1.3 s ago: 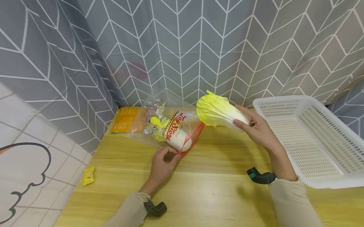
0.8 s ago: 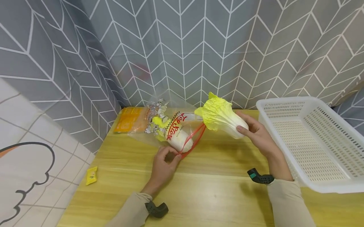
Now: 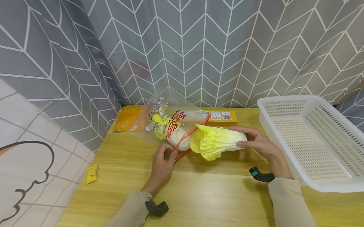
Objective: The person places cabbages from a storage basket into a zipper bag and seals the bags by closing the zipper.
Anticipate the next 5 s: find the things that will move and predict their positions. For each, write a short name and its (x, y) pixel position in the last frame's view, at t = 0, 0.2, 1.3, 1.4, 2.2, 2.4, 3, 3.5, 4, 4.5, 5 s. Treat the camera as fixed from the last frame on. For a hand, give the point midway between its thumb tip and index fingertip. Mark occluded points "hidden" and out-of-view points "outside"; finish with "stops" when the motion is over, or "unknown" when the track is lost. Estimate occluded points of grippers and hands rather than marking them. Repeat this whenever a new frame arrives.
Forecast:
clear Toy Story zipper bag: (168, 122) (169, 123) (165, 121) (165, 121) (162, 120) (160, 120) (162, 120) (159, 120) stops
yellow-white napa cabbage: (217, 141) (217, 143) (215, 136) (213, 139) (207, 119) (202, 120) (202, 119) (200, 120) (210, 120) (206, 130) (207, 130)
yellow-white napa cabbage: (173, 132) (173, 132) (172, 131) (172, 131) (167, 129) (165, 128) (167, 129) stops
right hand: (232, 137) (231, 139) (227, 133) (224, 136) (221, 122) (214, 124) (210, 123) (207, 127) (224, 118) (219, 129) (219, 136)

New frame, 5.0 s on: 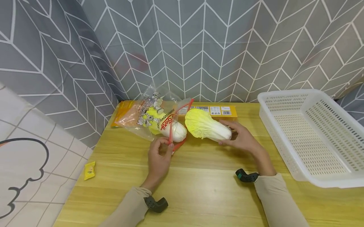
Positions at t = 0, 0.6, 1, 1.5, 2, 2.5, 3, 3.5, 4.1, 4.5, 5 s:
clear Toy Story zipper bag: (157, 116) (157, 116) (156, 117) (157, 116) (157, 116) (157, 116) (156, 117) (151, 115) (151, 115) (150, 115) (147, 118)
yellow-white napa cabbage: (206, 125) (219, 120) (207, 124) (208, 117) (201, 125) (197, 130) (200, 117) (192, 109) (185, 120) (184, 113) (177, 120)
yellow-white napa cabbage: (167, 125) (167, 126) (166, 127) (167, 126) (166, 126) (164, 125) (163, 126) (156, 124) (157, 124) (155, 125) (153, 126)
right hand: (218, 131) (236, 119) (223, 123) (224, 119) (217, 127) (212, 131) (212, 117) (208, 115) (199, 124) (199, 120) (193, 123)

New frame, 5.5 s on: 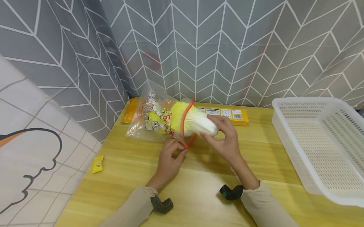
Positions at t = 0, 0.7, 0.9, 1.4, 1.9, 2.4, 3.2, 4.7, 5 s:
clear Toy Story zipper bag: (159, 117) (165, 113) (169, 113) (175, 112) (178, 111) (177, 112) (179, 115) (178, 119) (178, 118)
yellow-white napa cabbage: (192, 119) (185, 119) (190, 113) (190, 109) (193, 110) (190, 108) (193, 110) (196, 115) (197, 116)
yellow-white napa cabbage: (164, 126) (166, 124) (169, 123) (172, 124) (174, 122) (174, 123) (177, 125) (179, 130) (179, 129)
right hand: (204, 126) (200, 129) (202, 122) (201, 119) (202, 121) (201, 122) (206, 122) (212, 129) (223, 131)

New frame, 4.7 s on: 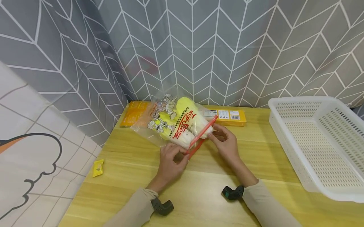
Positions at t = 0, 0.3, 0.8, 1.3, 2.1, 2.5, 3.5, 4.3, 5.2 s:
clear Toy Story zipper bag: (176, 120) (176, 120) (176, 123) (179, 128) (182, 130) (182, 130) (199, 146) (211, 153) (217, 158)
yellow-white napa cabbage: (194, 117) (194, 117) (195, 118) (197, 118) (198, 118) (198, 118) (202, 127) (204, 135) (208, 142)
yellow-white napa cabbage: (177, 131) (177, 131) (179, 133) (185, 136) (188, 137) (188, 137) (209, 147) (223, 152) (231, 152)
left hand: (187, 156) (188, 155) (196, 156) (213, 154) (211, 153) (188, 147) (172, 132) (192, 134) (193, 147)
right hand: (209, 130) (221, 131) (225, 133) (226, 134) (222, 144) (215, 154) (239, 144) (250, 138) (245, 133)

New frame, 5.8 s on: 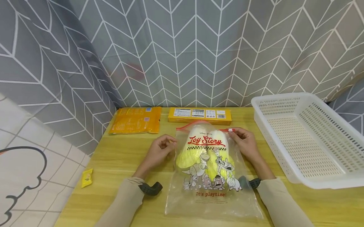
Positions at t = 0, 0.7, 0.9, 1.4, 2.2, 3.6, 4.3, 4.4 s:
clear Toy Story zipper bag: (209, 165) (203, 161) (202, 150) (195, 136) (188, 146) (194, 153) (195, 158) (196, 158)
yellow-white napa cabbage: (193, 149) (187, 151) (186, 142) (180, 138) (172, 148) (180, 159) (183, 164) (183, 164)
yellow-white napa cabbage: (220, 156) (215, 155) (217, 148) (208, 143) (200, 155) (202, 167) (202, 174) (203, 175)
left hand: (175, 143) (168, 129) (160, 120) (147, 113) (145, 115) (223, 118) stops
right hand: (228, 132) (228, 123) (235, 115) (239, 113) (231, 114) (225, 120) stops

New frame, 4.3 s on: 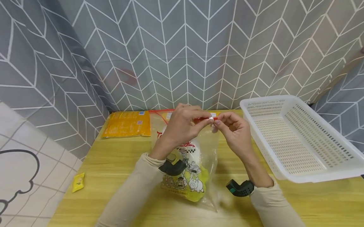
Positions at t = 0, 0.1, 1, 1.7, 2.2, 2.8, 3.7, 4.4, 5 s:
clear Toy Story zipper bag: (186, 156) (186, 157) (189, 157) (191, 154) (197, 150) (197, 149) (195, 148) (193, 147) (190, 146)
yellow-white napa cabbage: (174, 163) (174, 163) (177, 165) (180, 161) (184, 156) (182, 155) (181, 153) (179, 152) (175, 151)
yellow-white napa cabbage: (193, 172) (193, 172) (197, 173) (204, 166) (209, 160) (209, 159) (208, 158) (207, 156) (202, 154)
left hand: (211, 120) (211, 120) (206, 123) (196, 121) (188, 119) (180, 119) (168, 119) (155, 120) (149, 118)
right hand: (214, 121) (215, 121) (222, 119) (230, 113) (236, 109) (236, 108) (238, 108) (237, 108) (231, 107)

